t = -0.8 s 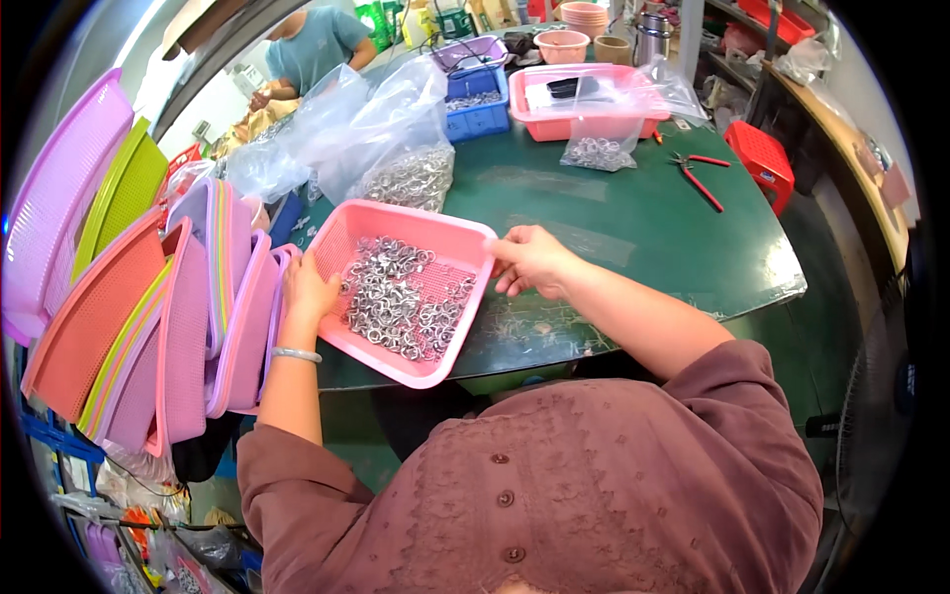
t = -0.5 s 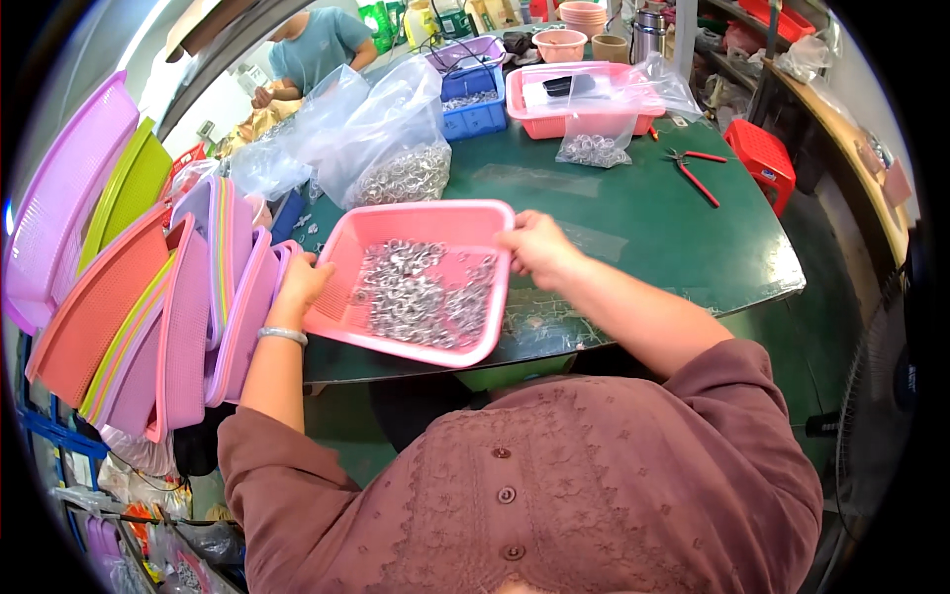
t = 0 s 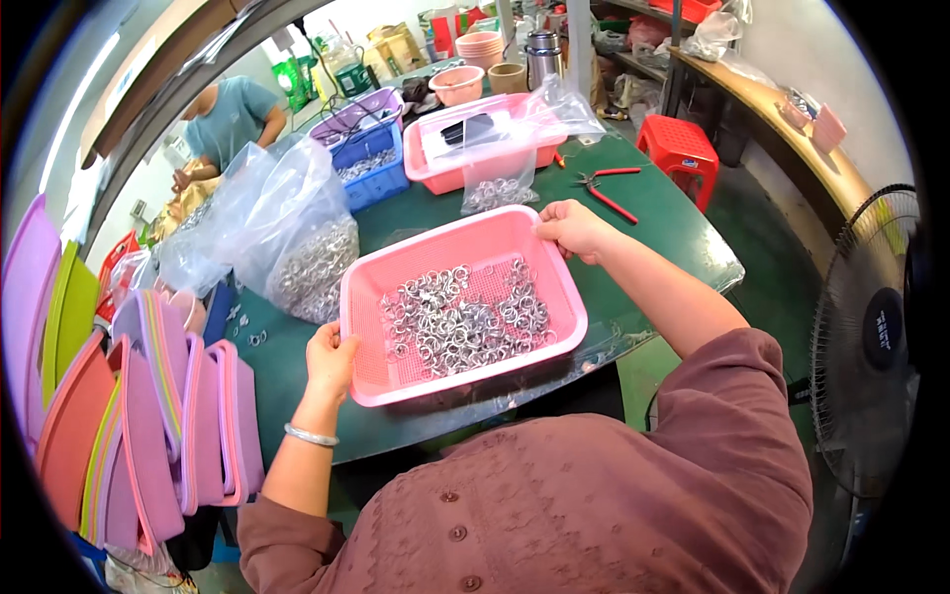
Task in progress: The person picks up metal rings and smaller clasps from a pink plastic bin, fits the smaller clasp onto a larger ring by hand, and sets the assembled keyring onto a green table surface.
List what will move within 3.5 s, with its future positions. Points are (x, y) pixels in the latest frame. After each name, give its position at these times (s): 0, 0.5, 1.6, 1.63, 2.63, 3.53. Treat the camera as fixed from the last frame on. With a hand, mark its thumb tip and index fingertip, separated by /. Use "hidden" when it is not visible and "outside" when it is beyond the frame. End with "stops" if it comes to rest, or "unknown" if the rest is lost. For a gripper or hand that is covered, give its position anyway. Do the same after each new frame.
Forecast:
pink plastic basket of metal rings: (462, 307) (466, 301) (480, 279) (480, 279) (485, 272) (476, 290)
left hand: (356, 336)/(350, 325) (366, 336)/(357, 323) (405, 314)/(393, 304) (402, 313)/(389, 303) (414, 322)/(406, 306) (397, 357)/(379, 312)
right hand: (535, 227)/(536, 228) (580, 139)/(576, 116) (554, 223)/(535, 194) (550, 218)/(530, 188) (584, 259)/(564, 203) (590, 258)/(591, 207)

